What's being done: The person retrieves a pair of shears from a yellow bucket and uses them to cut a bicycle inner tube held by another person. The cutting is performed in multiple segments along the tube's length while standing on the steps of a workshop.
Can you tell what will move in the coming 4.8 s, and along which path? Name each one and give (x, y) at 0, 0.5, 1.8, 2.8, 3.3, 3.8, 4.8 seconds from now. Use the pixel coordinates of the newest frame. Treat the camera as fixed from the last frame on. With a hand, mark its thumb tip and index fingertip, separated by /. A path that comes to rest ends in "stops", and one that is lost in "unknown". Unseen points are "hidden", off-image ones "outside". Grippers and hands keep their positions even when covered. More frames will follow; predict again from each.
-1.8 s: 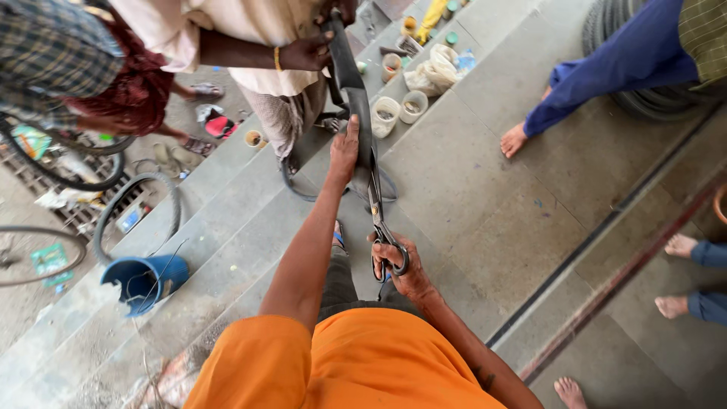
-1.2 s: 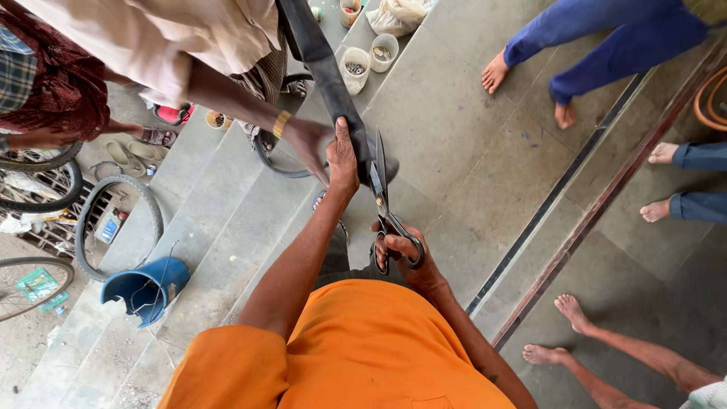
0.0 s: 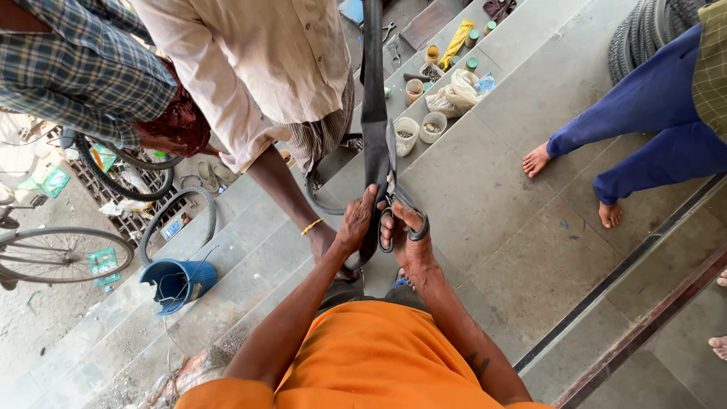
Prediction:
large metal shears with black handles: (392, 193) (394, 196) (394, 190) (389, 187) (395, 183) (405, 187) (422, 193)
black rubber bicycle inner tube: (375, 153) (380, 158) (384, 124) (381, 133) (387, 112) (392, 115) (408, 144)
left hand: (372, 199)/(372, 187) (375, 196)/(377, 210) (380, 136)/(387, 162) (380, 109)/(368, 127) (377, 105)/(376, 134) (381, 108)/(380, 138) (403, 154)/(406, 186)
right hand: (402, 203)/(383, 205) (395, 220)/(381, 217) (391, 209)/(378, 205) (381, 212)/(374, 211) (396, 207)/(376, 198) (420, 217)/(386, 210) (425, 216)/(412, 221)

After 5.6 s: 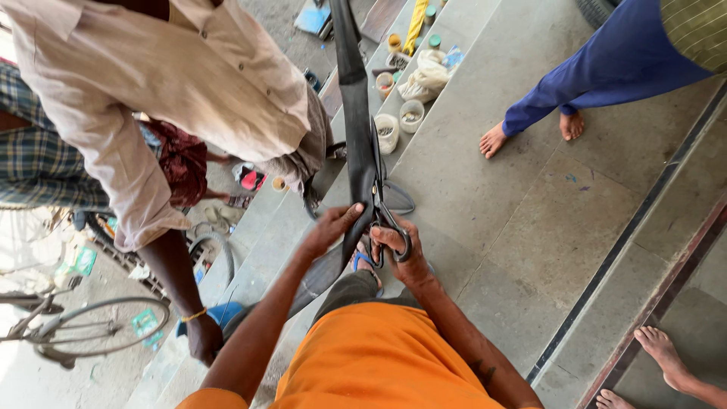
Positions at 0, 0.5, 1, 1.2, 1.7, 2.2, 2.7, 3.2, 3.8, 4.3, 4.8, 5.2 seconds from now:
large metal shears with black handles: (378, 202) (373, 204) (388, 207) (395, 210) (399, 202) (398, 215) (389, 213) (396, 213) (387, 210) (383, 204) (384, 195) (395, 196)
black rubber bicycle inner tube: (361, 176) (358, 125) (368, 134) (374, 144) (379, 161) (379, 174) (369, 130) (380, 148) (365, 174) (368, 183) (372, 133) (375, 120)
left hand: (358, 207)/(364, 214) (350, 112)/(357, 139) (365, 139)/(377, 157) (370, 153)/(382, 177) (375, 176)/(391, 198) (377, 183)/(373, 201) (359, 118)/(362, 142) (371, 151)/(386, 165) (363, 186)/(374, 208) (368, 207)/(370, 223) (364, 84)/(359, 105) (366, 109)/(379, 139)
right hand: (381, 229)/(378, 234) (377, 235)/(364, 233) (396, 233)/(377, 228) (401, 234)/(383, 228) (413, 227)/(394, 225) (403, 247)/(397, 254) (393, 246)/(376, 237) (399, 247)/(386, 236) (391, 242)/(383, 237) (385, 241)/(378, 234) (380, 233)/(374, 219) (395, 234)/(383, 217)

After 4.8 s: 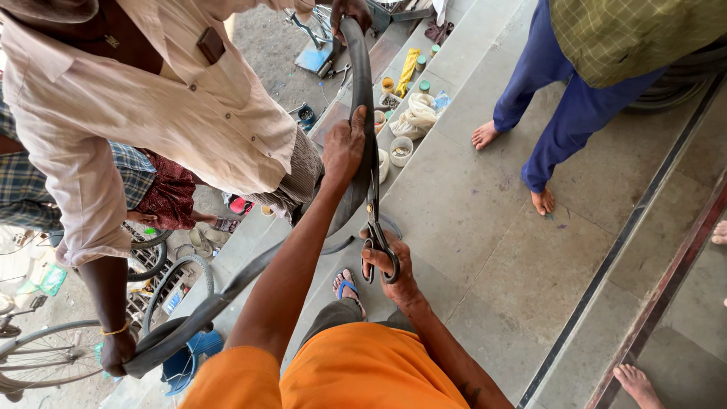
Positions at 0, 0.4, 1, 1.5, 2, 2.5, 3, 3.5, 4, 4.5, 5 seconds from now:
large metal shears with black handles: (373, 216) (383, 217) (377, 232) (373, 221) (389, 219) (395, 219) (392, 221) (392, 231) (391, 231) (399, 228) (398, 227)
black rubber bicycle inner tube: (363, 159) (367, 147) (351, 166) (358, 182) (373, 173) (381, 146) (376, 151) (377, 175) (375, 180) (386, 192) (388, 177)
left hand: (359, 114)/(353, 133) (359, 136)/(370, 164) (347, 174)/(364, 199) (356, 202)/(367, 223) (354, 170)/(365, 177) (370, 134)/(370, 140) (366, 153)/(378, 181) (363, 178)/(372, 206) (367, 189)/(378, 215) (376, 213)/(382, 222) (379, 132)/(383, 156)
right hand: (367, 252)/(361, 239) (381, 252)/(371, 237) (372, 265)/(372, 247) (372, 257)/(369, 248) (385, 256)/(383, 249) (391, 250)/(386, 245) (390, 260)/(385, 247) (402, 267)/(383, 258) (391, 268)/(382, 252) (397, 268)/(391, 252) (397, 263)/(383, 247)

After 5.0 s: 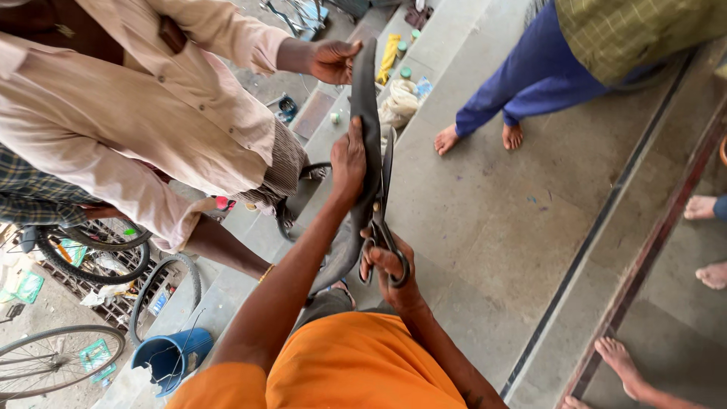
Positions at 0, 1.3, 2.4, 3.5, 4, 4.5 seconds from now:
large metal shears with black handles: (378, 214) (401, 214) (394, 198) (425, 166) (441, 258) (433, 260)
black rubber bicycle inner tube: (368, 165) (385, 200) (387, 146) (286, 192) (140, 143) (140, 143)
left hand: (357, 118)/(363, 143) (378, 209)/(375, 223) (369, 100)/(391, 113) (250, 166)/(255, 169) (150, 205)/(166, 205) (112, 227)/(142, 204)
right hand: (379, 249)/(364, 234) (410, 241)/(393, 234) (391, 248)/(378, 220) (425, 212)/(418, 194) (432, 265)/(438, 274) (424, 270)/(433, 279)

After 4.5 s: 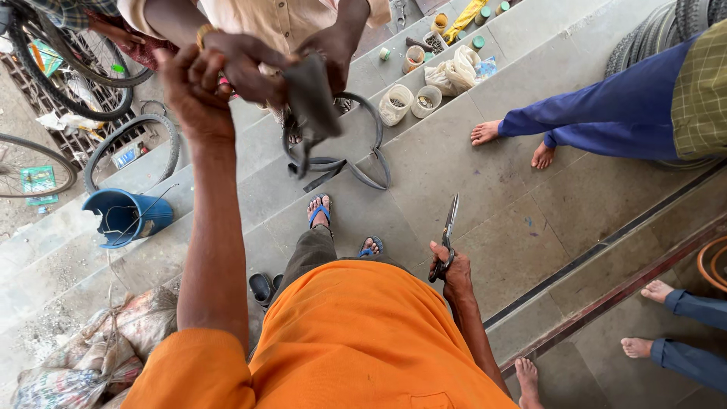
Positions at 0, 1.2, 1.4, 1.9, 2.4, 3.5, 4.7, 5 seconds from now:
large metal shears with black handles: (445, 240) (434, 261) (433, 263) (382, 212) (335, 212) (363, 222) (366, 233) (365, 232)
left hand: (156, 55)/(193, 45) outside/(34, 117) (99, 167)/(141, 138) (266, 186)/(300, 179) (220, 192)/(261, 183) outside/(48, 49) (118, 166)/(185, 139) (133, 171)/(198, 148)
right hand: (434, 245)/(436, 256) (424, 281)/(441, 290) (416, 255)/(430, 267) (392, 212)/(373, 225) (342, 203)/(331, 220) (367, 209)/(357, 229) (370, 221)/(359, 238) (369, 222)/(358, 238)

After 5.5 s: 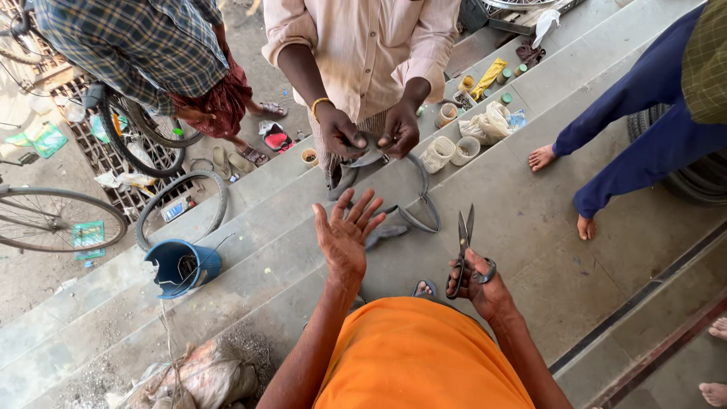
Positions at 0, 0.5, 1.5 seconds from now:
large metal shears with black handles: (463, 252) (456, 250) (310, 215)
left hand: (313, 206)/(353, 189) (335, 224)/(372, 210) (250, 269)/(244, 263)
right hand: (473, 248)/(455, 263) (472, 268)/(448, 274) (305, 248)/(324, 217)

